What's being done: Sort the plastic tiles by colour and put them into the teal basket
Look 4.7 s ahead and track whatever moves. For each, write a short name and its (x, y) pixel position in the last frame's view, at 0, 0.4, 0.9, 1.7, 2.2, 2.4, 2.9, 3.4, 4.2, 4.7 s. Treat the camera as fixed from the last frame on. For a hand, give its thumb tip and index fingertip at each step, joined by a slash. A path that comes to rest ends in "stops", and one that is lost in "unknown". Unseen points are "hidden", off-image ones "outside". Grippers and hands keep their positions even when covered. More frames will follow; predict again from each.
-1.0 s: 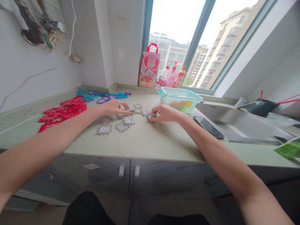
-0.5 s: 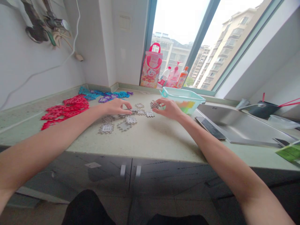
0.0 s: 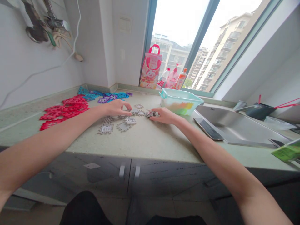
bunch of grey plastic tiles: (152, 114) (151, 114) (156, 110) (152, 116) (152, 115) (152, 115) (151, 108) (148, 115) (152, 113) (153, 107)
left hand: (132, 115)/(131, 111) (132, 115)/(131, 111) (132, 115)/(132, 111) (133, 115)/(132, 111) (132, 115)/(132, 111) (132, 115)/(132, 111) (133, 116)/(133, 111) (137, 119)/(137, 115) stops
right hand: (150, 118)/(150, 115) (149, 115)/(148, 115) (153, 110)/(151, 110) (150, 121)/(147, 116) (150, 119)/(150, 116) (152, 119)/(150, 116) (153, 113)/(152, 110) (147, 120)/(146, 115) (151, 118)/(150, 114) (153, 111)/(154, 108)

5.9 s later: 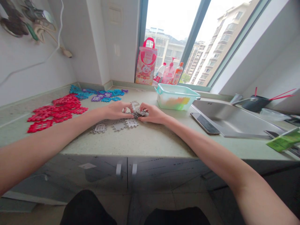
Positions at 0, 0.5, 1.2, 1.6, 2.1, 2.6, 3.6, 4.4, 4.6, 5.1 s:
bunch of grey plastic tiles: (140, 113) (140, 113) (164, 83) (183, 85) (176, 90) hidden hidden hidden hidden hidden
grey notched plastic tile: (136, 115) (136, 115) (153, 98) (152, 122) stops
grey hollow plastic tile: (135, 103) (135, 103) (135, 103) (135, 103) (135, 103) (135, 103) (135, 103) (135, 103) (135, 103) (139, 111)
left hand: (134, 117)/(131, 113) (134, 117)/(130, 114) (134, 116)/(132, 114) (133, 116)/(134, 112) (133, 117)/(134, 113) (133, 116)/(133, 112) (129, 113)/(129, 111) (128, 110)/(131, 107) (130, 110)/(135, 107) (134, 113)/(138, 112)
right hand: (139, 118)/(141, 112) (139, 119)/(141, 112) (163, 90)/(162, 81) (179, 88)/(183, 84) (176, 90)/(178, 91) (174, 88)/(175, 95) (169, 89)/(170, 88) (152, 108)/(154, 110) (146, 121)/(149, 115) (150, 129)/(148, 117)

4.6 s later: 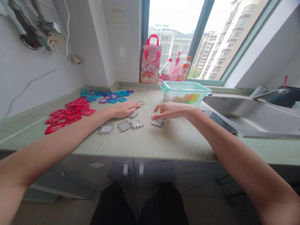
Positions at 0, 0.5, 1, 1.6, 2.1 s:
grey notched plastic tile: (157, 122) (155, 120) (152, 115) (150, 112) (152, 101)
grey hollow plastic tile: (141, 103) (144, 110) (143, 112) hidden hidden
light grey patterned plastic tile: (137, 124) (137, 124) (137, 124) (137, 124) (149, 118)
solid grey plastic tile: (124, 126) (124, 126) (124, 126) (124, 126) (133, 122)
left hand: (135, 110)/(140, 107) (138, 113)/(143, 112) (137, 113)/(140, 111) (139, 118)/(140, 112) (146, 114)/(145, 102)
right hand: (151, 121)/(154, 114) (156, 129)/(153, 116) (152, 121)/(145, 113) (147, 116)/(145, 112) (148, 105)/(146, 99)

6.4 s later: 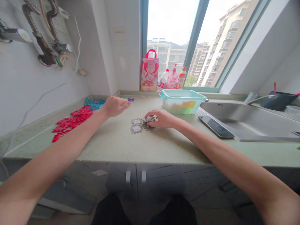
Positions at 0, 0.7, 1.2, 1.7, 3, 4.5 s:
bunch of grey and white plastic tiles: (150, 121) (150, 120) (151, 123) (152, 121) (151, 113) (147, 121)
left hand: (131, 104)/(128, 109) (136, 119)/(140, 116) (135, 117)/(138, 115) (136, 117)/(138, 114) (144, 123)/(145, 117) (139, 118)/(140, 116)
right hand: (149, 124)/(145, 119) (147, 124)/(143, 118) (149, 129)/(145, 124) (151, 127)/(146, 123) (149, 116)/(147, 111) (145, 125)/(145, 119)

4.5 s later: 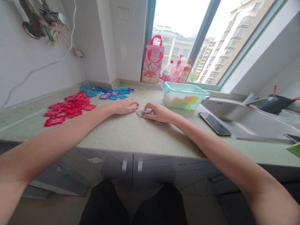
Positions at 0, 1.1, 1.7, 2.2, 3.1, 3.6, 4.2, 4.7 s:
bunch of grey and white plastic tiles: (147, 112) (151, 111) (152, 117) (152, 116) (152, 114) (160, 100) (189, 78) (188, 85)
right hand: (144, 116)/(145, 110) (149, 115)/(149, 110) (155, 127)/(148, 115) (153, 121)/(148, 115) (153, 117)/(148, 111) (157, 105)/(154, 98) (183, 82)/(184, 74) (183, 88)/(184, 85)

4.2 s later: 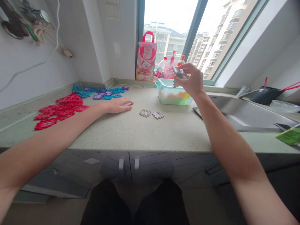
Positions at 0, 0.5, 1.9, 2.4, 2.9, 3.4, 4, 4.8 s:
bunch of grey and white plastic tiles: (180, 74) (180, 81) (177, 86) stops
light grey notched plastic tile: (157, 115) (157, 115) (157, 115) (157, 115) (159, 117) (153, 113) (148, 111) (148, 111)
right hand: (175, 78)/(176, 70) (176, 84)/(177, 81) (172, 85)/(170, 81) (154, 104)/(154, 104) (154, 120)/(158, 114) (155, 118)/(151, 110) (150, 115)/(146, 111) (147, 117)/(146, 112)

